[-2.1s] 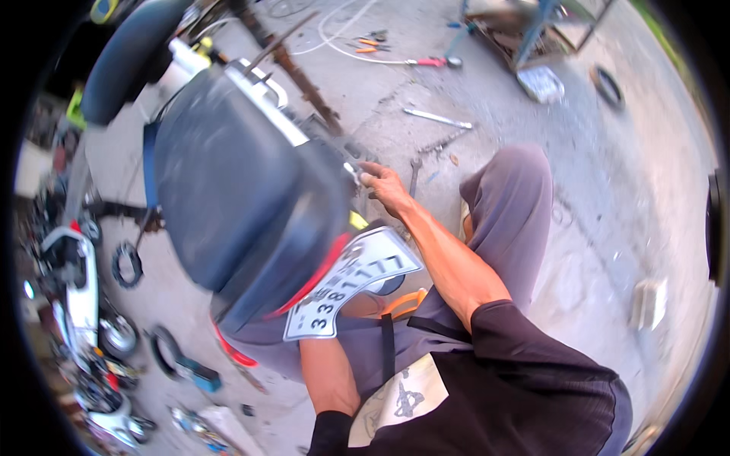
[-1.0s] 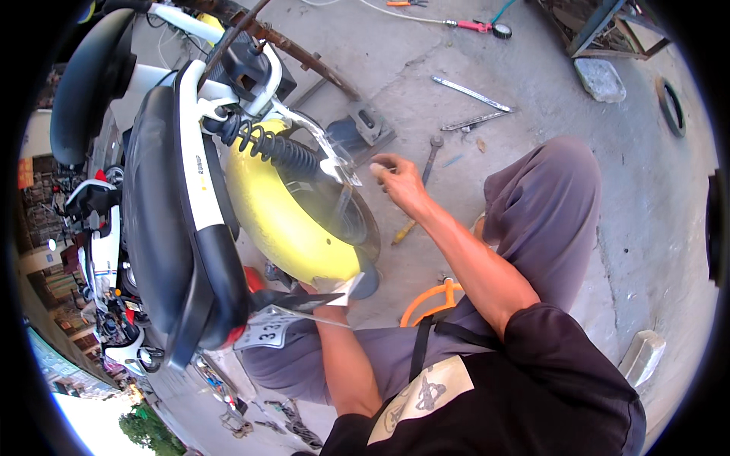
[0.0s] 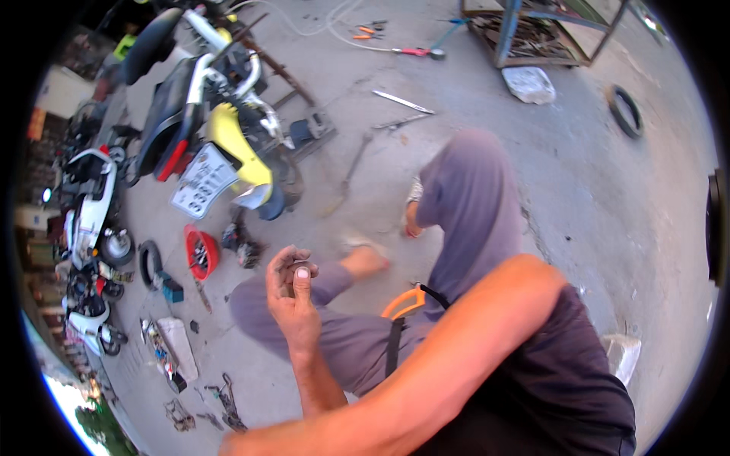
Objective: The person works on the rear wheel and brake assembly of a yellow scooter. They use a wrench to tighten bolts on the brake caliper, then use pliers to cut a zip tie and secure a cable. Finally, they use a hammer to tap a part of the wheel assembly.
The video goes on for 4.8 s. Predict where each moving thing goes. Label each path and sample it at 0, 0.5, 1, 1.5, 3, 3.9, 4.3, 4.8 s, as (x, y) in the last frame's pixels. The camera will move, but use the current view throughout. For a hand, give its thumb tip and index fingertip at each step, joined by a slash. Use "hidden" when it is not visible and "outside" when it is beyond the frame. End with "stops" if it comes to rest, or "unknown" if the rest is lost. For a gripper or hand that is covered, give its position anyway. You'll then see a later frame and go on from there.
small metal bolt: hidden hidden hidden (329, 118) (308, 114) (286, 99) (297, 114) (297, 151)
left hand: (300, 269)/(289, 251) (339, 320)/(337, 323) (387, 279)/(386, 286) (394, 282)/(393, 289) (316, 156)/(313, 157) (269, 154)/(268, 159) stops
right hand: outside/(254, 452) (405, 82)/(407, 83) (423, 132)/(415, 127) (334, 117)/(331, 116) (311, 112)/(312, 113) (289, 96)/(286, 101) (300, 113)/(297, 115) (303, 149)/(300, 152)

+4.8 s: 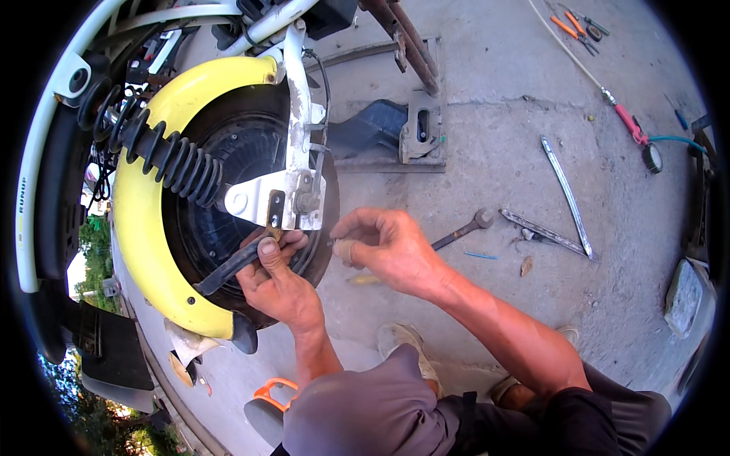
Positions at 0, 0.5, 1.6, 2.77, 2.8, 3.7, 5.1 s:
small metal bolt: (331, 242) (347, 247) (320, 175) (321, 169) (322, 167) (326, 151) (304, 184)
black sleeved cable: (326, 120) (326, 120) (326, 128) (322, 139) (322, 137) (324, 138) (328, 141)
left hand: (262, 239)/(265, 231) (268, 243)/(272, 232) (313, 216)/(295, 194) (315, 212)/(294, 203) (315, 212)/(294, 202) (321, 210)/(298, 198) (314, 212)/(290, 199)
right hand: (341, 249)/(338, 238) (356, 255)/(353, 245) (331, 176)/(326, 172) (332, 172)/(327, 169) (332, 172)/(327, 169) (337, 154)/(332, 152) (326, 191)/(321, 181)

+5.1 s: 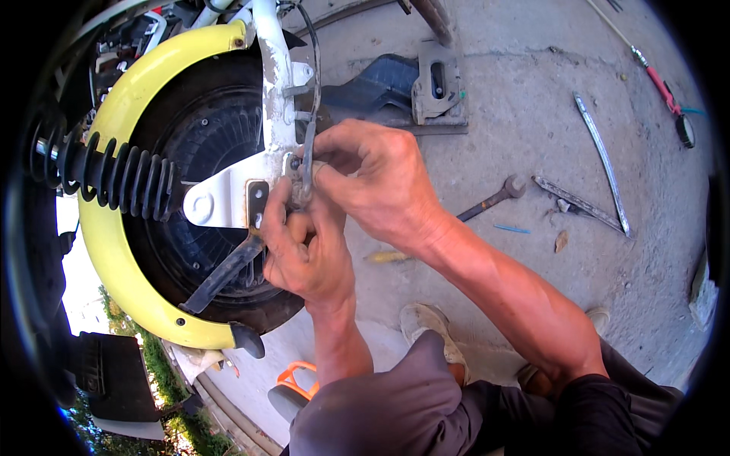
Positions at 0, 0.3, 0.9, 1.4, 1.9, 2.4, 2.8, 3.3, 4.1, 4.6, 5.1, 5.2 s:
black sleeved cable: (315, 105) (305, 103) (291, 85) stops
left hand: (313, 193)/(281, 183) (314, 187)/(279, 175) (334, 230)/(297, 219) (397, 271)/(388, 256) (411, 270)/(403, 256) (420, 270)/(411, 255) (424, 274)/(415, 259) (426, 273)/(418, 258) stops
right hand: (324, 167)/(318, 155) (320, 163)/(313, 149) (333, 157)/(310, 146) (322, 173)/(311, 156) (312, 153)/(333, 153) (302, 142)/(338, 153) (309, 135)/(322, 147) (308, 147)/(332, 160) (293, 148)/(335, 172) (303, 147)/(334, 164) (301, 135)/(324, 162) (309, 136)/(333, 157)

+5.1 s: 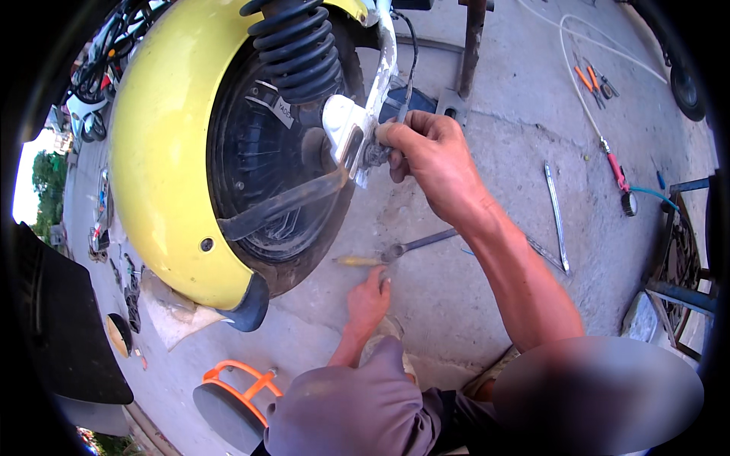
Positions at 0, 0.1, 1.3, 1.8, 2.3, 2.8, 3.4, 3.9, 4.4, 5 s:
black sleeved cable: (411, 75) (411, 75) (411, 75) (411, 75) (411, 75) (406, 56) (409, 57) (396, 55) (398, 52) (406, 44)
left hand: (387, 281)/(382, 269) (389, 281)/(384, 269) (386, 280)/(382, 268) (399, 285)/(398, 273) (397, 156)/(403, 119) (377, 124)/(379, 99) (371, 124)/(375, 96) (358, 120)/(360, 96) (342, 118)/(343, 94) (347, 93)/(330, 64)
right hand: (384, 116)/(383, 146) (383, 120)/(386, 146) (380, 126)/(386, 151) (411, 111)/(424, 103) (390, 113)/(386, 111) (405, 86)/(387, 97) (389, 95)/(360, 109) (370, 111)/(339, 101) (354, 97)/(323, 107) (424, 124)/(430, 131)

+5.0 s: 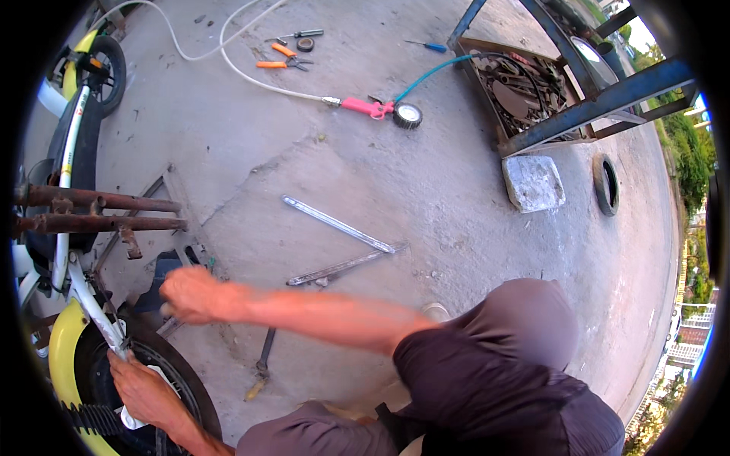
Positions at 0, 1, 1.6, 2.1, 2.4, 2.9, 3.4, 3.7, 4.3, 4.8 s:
thin gray zip tie: (318, 289) (318, 289) (318, 289) (318, 289) (318, 288) (231, 249) (173, 258) (106, 262) (85, 266) (76, 280)
black sleeved cable: (105, 302) (105, 302) (105, 302) (105, 302) (105, 302) (105, 302) (105, 302) (105, 302) (116, 306) (120, 299)
left hand: (126, 354)/(106, 350) (134, 362)/(116, 360) (135, 384)/(124, 376) (312, 296)/(303, 295) (320, 296)/(314, 299) (247, 280)/(249, 282) (217, 282)/(223, 279) (114, 309)/(123, 288) (108, 275)/(101, 273) (105, 280)/(104, 270)
right hand: (171, 308)/(181, 302) (356, 181)/(331, 162) (349, 189)/(325, 168) (356, 180)/(331, 160) (352, 180)/(329, 162) (359, 180)/(336, 161) (189, 273)/(193, 272) (135, 255)/(135, 253) (107, 254)/(100, 246) (95, 263)/(88, 259)

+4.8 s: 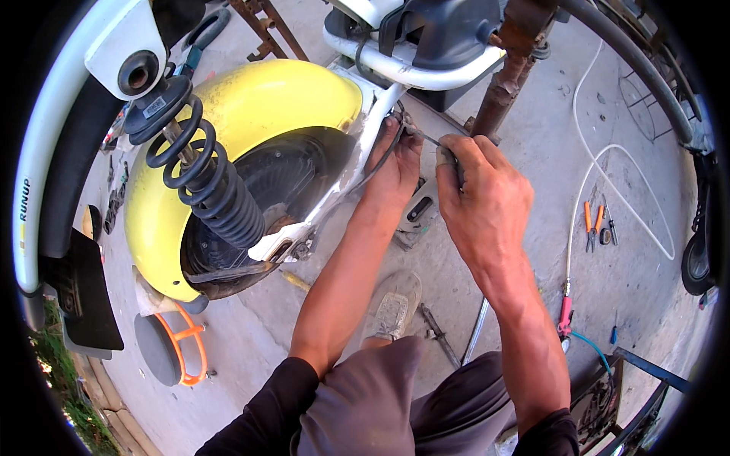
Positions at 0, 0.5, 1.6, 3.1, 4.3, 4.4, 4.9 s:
thin gray zip tie: (427, 137) (417, 120) (401, 83) (394, 91) (402, 119) (401, 121) (405, 114)
left hand: (385, 119)/(394, 114) (390, 121)/(395, 123) (390, 120)/(408, 111) (391, 117)/(405, 102) (409, 143)/(398, 125) stops
right hand: (449, 162)/(452, 153) (433, 141)/(445, 136) (403, 117)/(413, 116) (406, 117)/(408, 107) (424, 145)/(424, 127) (424, 144)/(424, 130) (423, 131)/(420, 113)

